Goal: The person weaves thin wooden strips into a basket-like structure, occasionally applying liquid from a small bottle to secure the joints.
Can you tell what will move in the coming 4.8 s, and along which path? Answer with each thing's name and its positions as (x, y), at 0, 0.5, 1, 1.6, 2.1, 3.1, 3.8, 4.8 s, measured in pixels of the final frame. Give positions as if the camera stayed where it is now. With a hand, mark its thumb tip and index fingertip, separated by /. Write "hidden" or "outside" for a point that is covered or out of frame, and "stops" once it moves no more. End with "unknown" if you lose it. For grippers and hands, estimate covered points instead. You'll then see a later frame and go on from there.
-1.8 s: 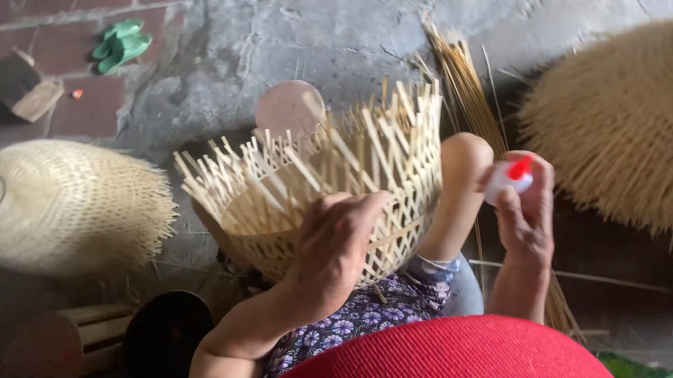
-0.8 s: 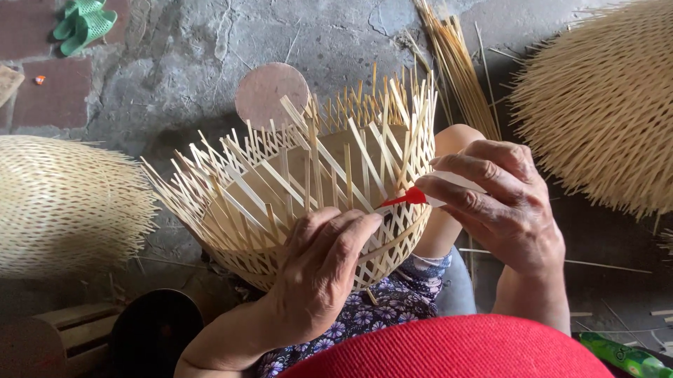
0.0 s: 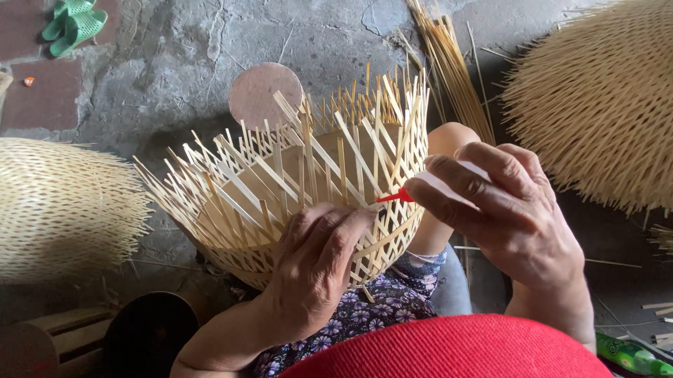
unfinished woven bamboo basket: (300, 191) (322, 186) (321, 189) (312, 191) (318, 185) (318, 187) (340, 189) (458, 212)
small glue bottle with red nozzle: (433, 189) (370, 193) (422, 179) (449, 186) (436, 194) (439, 192) (555, 187) (509, 228)
left hand: (365, 235)/(365, 205) (355, 221)/(355, 207) (356, 219)/(366, 209) (363, 225)/(372, 214) (372, 229)/(380, 209) (372, 234)/(379, 215) (385, 228)/(397, 209) (493, 265)/(504, 263)
right hand: (431, 207)/(413, 185) (434, 213)/(407, 187) (445, 197)/(455, 171) (432, 197)/(449, 169) (431, 200)/(429, 181) (446, 214)/(427, 191) (534, 191)/(564, 167) (525, 243)/(537, 241)

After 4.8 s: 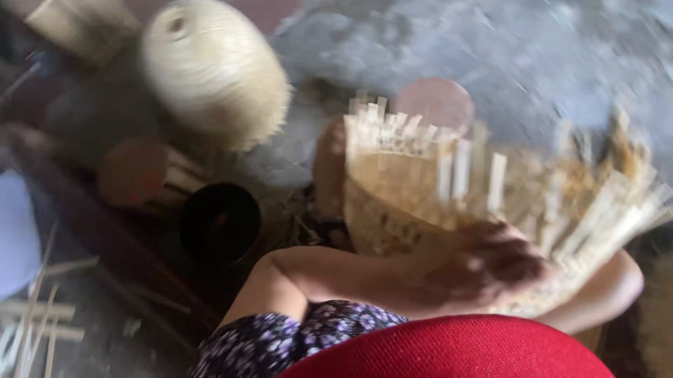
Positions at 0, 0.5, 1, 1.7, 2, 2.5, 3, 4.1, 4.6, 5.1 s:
unfinished woven bamboo basket: (489, 215) (337, 183) (358, 179) (368, 186) (362, 185) (366, 195) (368, 188) (355, 189) (360, 187) (361, 187)
small glue bottle with red nozzle: (532, 239) (514, 250) stops
left hand: (522, 272)/(534, 271) (396, 219)/(408, 200) (400, 207)/(401, 192) (405, 202)/(407, 192) (401, 189)/(408, 168) (421, 185)/(427, 170) (419, 188)/(434, 171) (396, 205)/(399, 184) (412, 199)/(428, 176) (394, 191)/(409, 167)
right hand: (550, 258)/(564, 258) (596, 210)/(602, 205) (422, 184)/(421, 160) (440, 192)/(466, 168) (420, 187)/(430, 178) (441, 192)/(447, 186) (426, 186)/(437, 173) (470, 174)/(479, 165) (463, 168)/(471, 163) (418, 174)/(433, 161)

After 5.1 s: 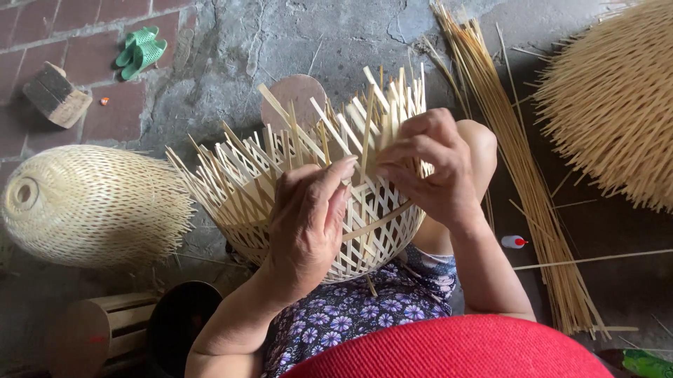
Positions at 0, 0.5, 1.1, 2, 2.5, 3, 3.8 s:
unfinished woven bamboo basket: (316, 187) (313, 194) (315, 193) (317, 193) (314, 187) (309, 193) (302, 183)
left hand: (348, 188)/(346, 163) (346, 180)/(344, 156) (342, 173)/(333, 144) (357, 173)/(343, 129) (273, 203)/(251, 186) (325, 223)/(301, 201) (325, 225)/(309, 199)
right hand: (373, 172)/(380, 157) (369, 168)/(365, 146) (354, 179)/(352, 156) (381, 157)/(382, 145) (456, 144)/(459, 138) (398, 186)/(401, 183) (349, 188)/(345, 173)

